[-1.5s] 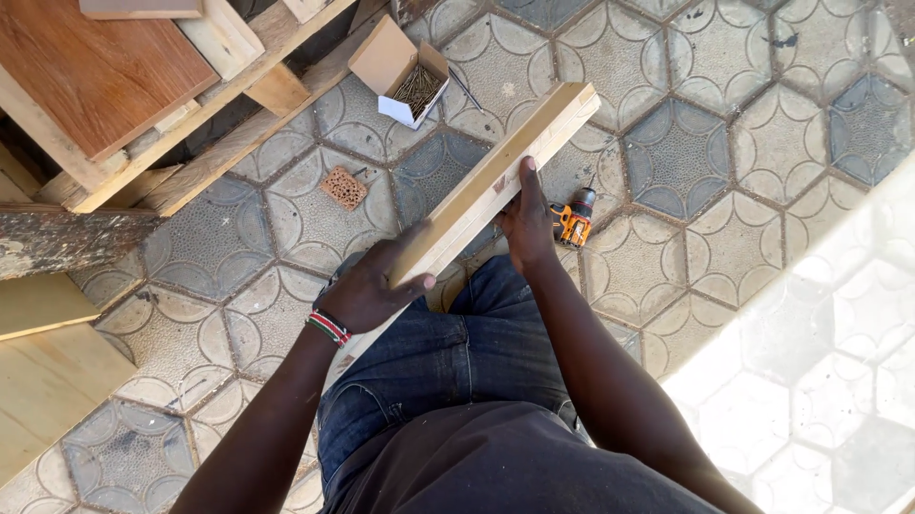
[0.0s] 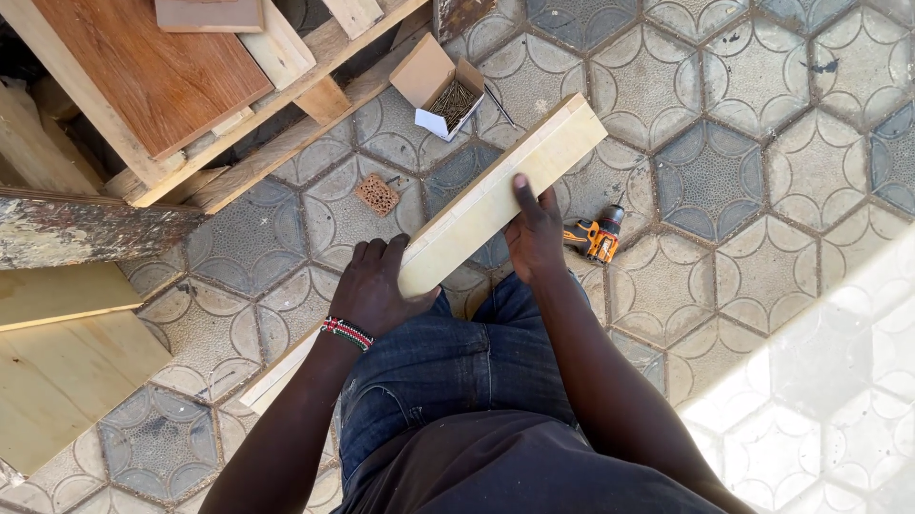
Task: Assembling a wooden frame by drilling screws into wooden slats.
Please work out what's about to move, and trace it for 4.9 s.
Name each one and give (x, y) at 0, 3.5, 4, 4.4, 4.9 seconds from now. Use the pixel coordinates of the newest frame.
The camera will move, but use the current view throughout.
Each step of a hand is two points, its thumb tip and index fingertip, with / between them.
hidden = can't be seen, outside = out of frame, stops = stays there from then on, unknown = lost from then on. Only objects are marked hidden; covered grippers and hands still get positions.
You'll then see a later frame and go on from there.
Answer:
thick pale wooden slat: (436, 250) outside (179, 231) (371, 272) (409, 242)
thin pale wooden slat: hidden hidden hidden (183, 242) (321, 204)
left hand: (435, 294)/(404, 240) outside (417, 123)/(372, 91) (384, 275)/(399, 273) (355, 307)/(337, 262)
right hand: (522, 182)/(522, 170) (467, 165)/(464, 174) (429, 156)/(391, 83) (496, 226)/(473, 194) (473, 230)/(456, 212)

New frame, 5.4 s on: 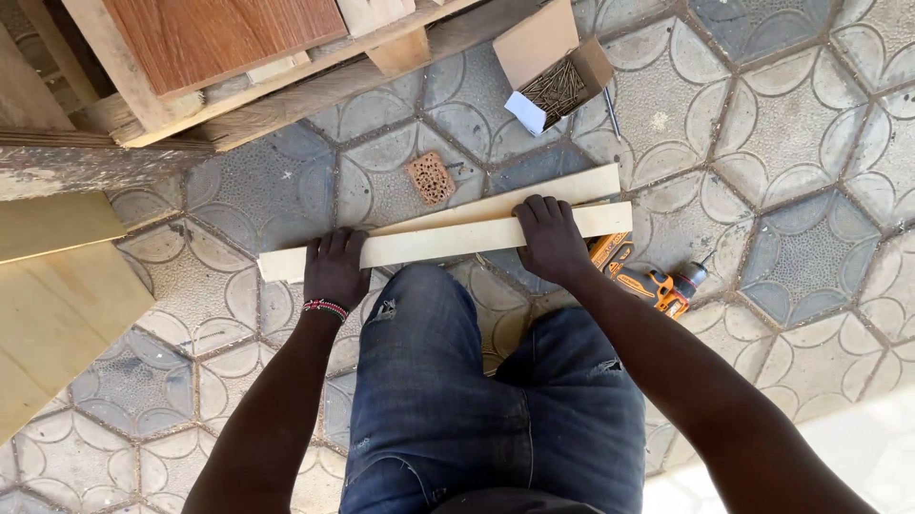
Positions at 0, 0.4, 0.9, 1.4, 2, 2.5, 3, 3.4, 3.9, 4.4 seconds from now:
thick pale wooden slat: (446, 241) (445, 223) (440, 220) (440, 226) (442, 222) (443, 229) (443, 231) (442, 242) (440, 243) (430, 253)
thin pale wooden slat: (457, 216) (457, 216) (457, 216) (457, 216) (477, 247) (499, 245) (706, 128) (671, 133) (671, 122) (671, 122)
left hand: (366, 267)/(363, 233) (372, 261)/(361, 229) (379, 260)/(348, 223) (376, 265)/(361, 231) (377, 265)/(363, 229) (368, 261)/(362, 224) (367, 268)/(367, 231) (374, 292)/(368, 256) (384, 292)/(364, 258) (351, 309)/(341, 273)
right hand: (526, 243)/(518, 211) (521, 220)/(515, 183) (517, 213)/(519, 169) (523, 216)/(512, 179) (527, 244)/(524, 219) (539, 235)/(534, 213) (785, 233)/(805, 210) (739, 226)/(761, 206) (585, 196)/(582, 157) (578, 202)/(570, 171)

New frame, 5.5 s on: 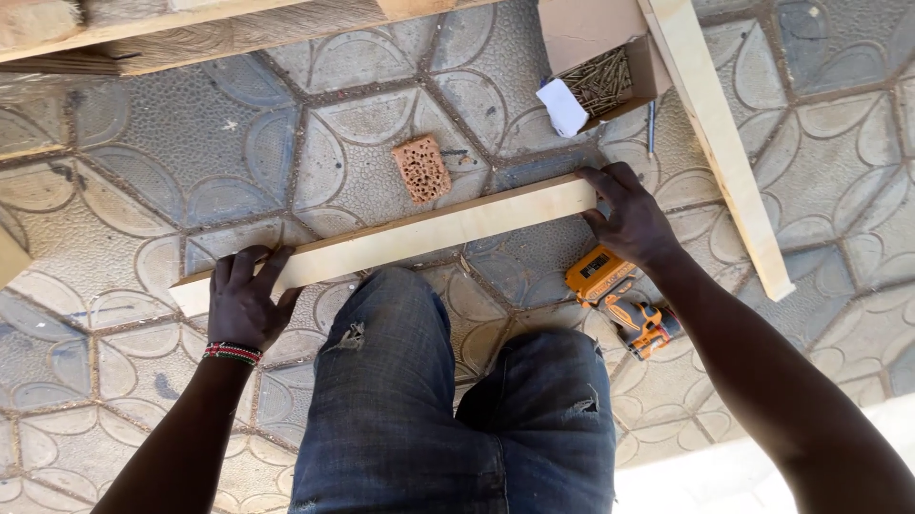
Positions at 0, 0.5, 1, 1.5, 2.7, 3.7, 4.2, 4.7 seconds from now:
left hand: (296, 288)/(290, 247) (297, 288)/(288, 246) (284, 282)/(275, 242) (282, 283)/(273, 242) (261, 270)/(273, 237) (579, 119)/(584, 101) (541, 104)/(533, 106) (564, 158)/(563, 153)
right hand: (583, 206)/(579, 166) (584, 203)/(579, 162) (577, 197)/(566, 156) (575, 198)/(567, 158) (565, 225)/(583, 170) (590, 231)/(599, 202) (608, 253)/(608, 234) (595, 166)/(565, 154)

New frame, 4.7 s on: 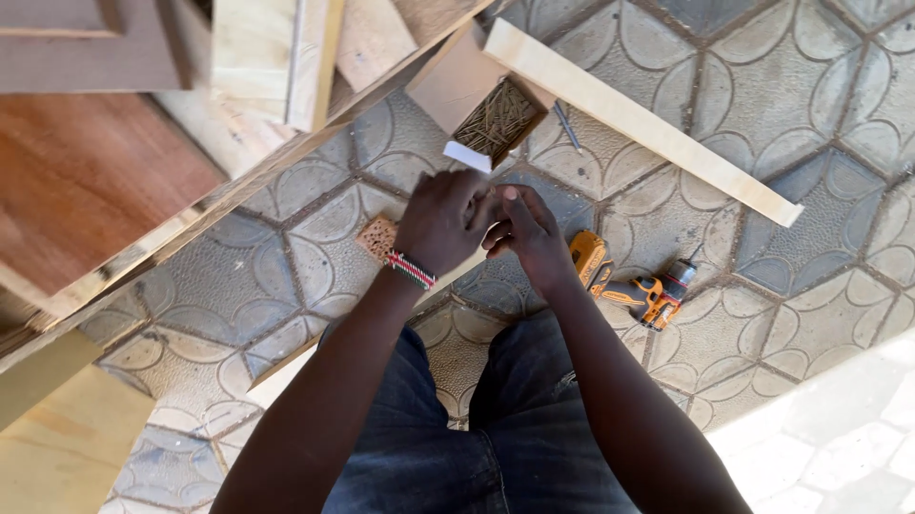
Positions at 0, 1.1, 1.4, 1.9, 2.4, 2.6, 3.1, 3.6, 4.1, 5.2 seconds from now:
orange cordless drill: (626, 290) (626, 290) (626, 290) (626, 290) (626, 290) (626, 290) (626, 290) (626, 290) (626, 290) (607, 302)
small orange perforated block: (377, 237) (381, 232) (386, 228) (379, 254) (379, 254) (379, 254) (390, 245) (395, 235) (396, 238) (363, 249)
left hand: (483, 199)/(477, 199) (387, 255)/(364, 204) (391, 257)/(365, 206) (486, 149)/(468, 138) (477, 113)/(474, 114) (472, 123)/(476, 122) (388, 254)/(372, 220) (389, 264)/(355, 212) (397, 267)/(361, 216) (488, 259)/(506, 266)
right hand: (512, 196)/(488, 192) (383, 223)/(397, 239) (385, 222)/(390, 246) (523, 291)/(509, 292) (542, 325)/(533, 326) (529, 269)/(517, 281) (417, 255)/(416, 281) (396, 248)/(406, 264) (400, 250)/(400, 273) (594, 311)/(599, 315)

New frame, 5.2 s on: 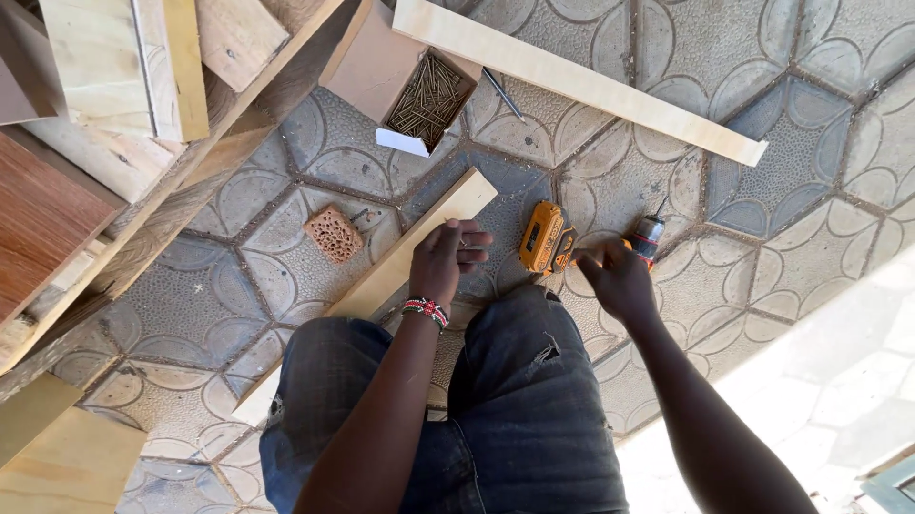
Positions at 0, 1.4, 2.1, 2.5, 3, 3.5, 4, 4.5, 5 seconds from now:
orange cordless drill: (589, 253) (588, 283) (560, 284) (560, 284) (571, 288) (551, 279) (561, 276) (558, 273) (553, 269)
left hand: (453, 222)/(476, 228) (463, 208)/(491, 193) (450, 195)/(475, 174) (450, 196)/(478, 180) (452, 196)/(481, 186) (464, 203)/(476, 191) (479, 207)/(486, 192) (485, 204)/(491, 192) (487, 203)/(493, 189)
right hand: (576, 264)/(583, 267) (557, 314)/(562, 274) (533, 309)/(534, 282) (531, 308)/(534, 281) (541, 311)/(545, 281) (515, 293)/(514, 274) (538, 296)/(528, 284) (509, 291)/(528, 287) (501, 285)/(524, 284)

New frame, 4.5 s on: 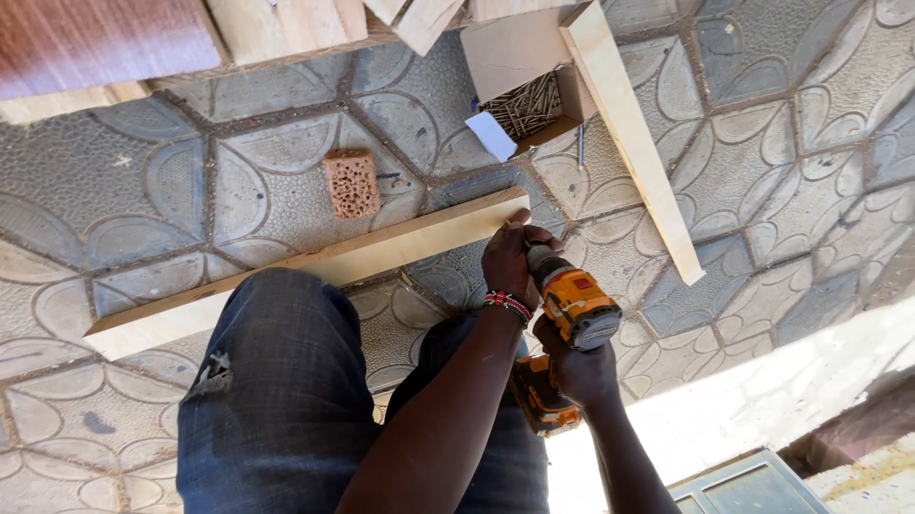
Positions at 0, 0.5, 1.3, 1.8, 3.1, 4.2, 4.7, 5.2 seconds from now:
orange cordless drill: (569, 321) (568, 317) (558, 310) (535, 245) (525, 235) (528, 235) (530, 226) (529, 224)
left hand: (511, 223)/(522, 215) (513, 223)/(524, 213) (511, 222)/(522, 213) (632, 246)/(619, 254) (592, 220)/(603, 199) (591, 220)/(600, 209) stops
right hand: (526, 324)/(541, 325) (525, 317)/(540, 322) (517, 311)/(537, 310) (523, 295)/(542, 289) (550, 287)/(562, 278) (547, 280)/(557, 270) (545, 276)/(553, 267) (532, 268)/(541, 260)

